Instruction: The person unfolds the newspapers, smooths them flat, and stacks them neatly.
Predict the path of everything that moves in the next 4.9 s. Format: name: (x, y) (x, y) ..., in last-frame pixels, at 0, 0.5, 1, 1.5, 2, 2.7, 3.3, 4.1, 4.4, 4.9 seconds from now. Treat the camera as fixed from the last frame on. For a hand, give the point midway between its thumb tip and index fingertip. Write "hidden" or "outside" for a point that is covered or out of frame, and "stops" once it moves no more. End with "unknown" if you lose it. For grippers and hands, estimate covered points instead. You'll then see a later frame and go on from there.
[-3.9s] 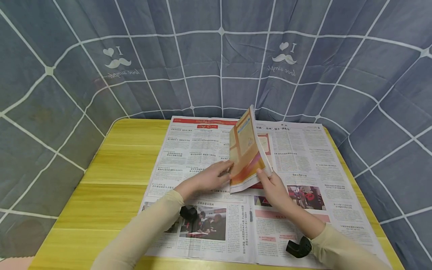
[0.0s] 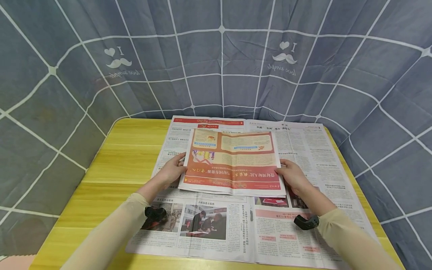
newspaper with orange back-page ad: (232, 160) (236, 164) (238, 166) (238, 166) (238, 166) (240, 167) (240, 164) (236, 156) stops
left hand: (183, 159) (186, 162) (187, 163) (187, 162) (190, 159) (196, 167) (193, 158) (191, 152) (193, 153) (190, 139)
right hand: (274, 164) (280, 167) (280, 170) (280, 170) (281, 169) (283, 165) (288, 161) (277, 147) (278, 144) (280, 141)

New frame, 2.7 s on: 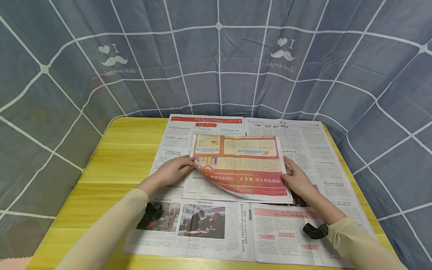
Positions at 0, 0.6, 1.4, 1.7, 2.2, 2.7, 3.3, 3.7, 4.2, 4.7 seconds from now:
newspaper with orange back-page ad: (238, 166) (238, 163) (234, 155) (235, 154) (233, 156) (236, 155) (240, 159) (241, 162) (243, 169) (243, 171)
left hand: (193, 166) (190, 157) (188, 151) (190, 152) (187, 138) (188, 125) (192, 125) (196, 137) (197, 142) (197, 143)
right hand: (281, 164) (286, 159) (275, 145) (276, 142) (278, 139) (277, 141) (279, 139) (280, 142) (280, 150) (280, 152)

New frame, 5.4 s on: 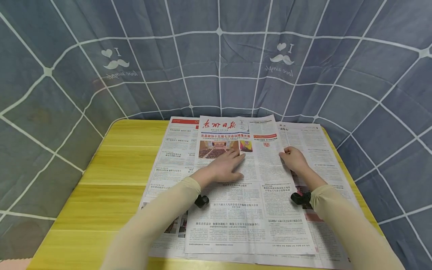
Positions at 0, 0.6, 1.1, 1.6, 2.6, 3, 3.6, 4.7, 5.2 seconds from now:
newspaper with orange back-page ad: (243, 173) (242, 174) (242, 175) (241, 175) (247, 178) (252, 177) (247, 177) (235, 177) (238, 178)
right hand: (280, 153) (281, 149) (277, 150) (273, 151) (271, 151) (282, 148) (293, 146) (327, 137) (341, 139)

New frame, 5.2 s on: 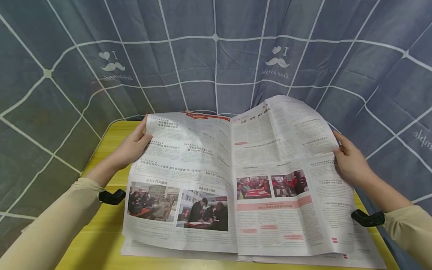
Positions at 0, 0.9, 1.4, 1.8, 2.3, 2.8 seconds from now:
left hand: (146, 122) (146, 139) (147, 153) (149, 161) stops
right hand: (334, 138) (338, 150) (339, 159) (339, 171) (340, 175) (340, 175)

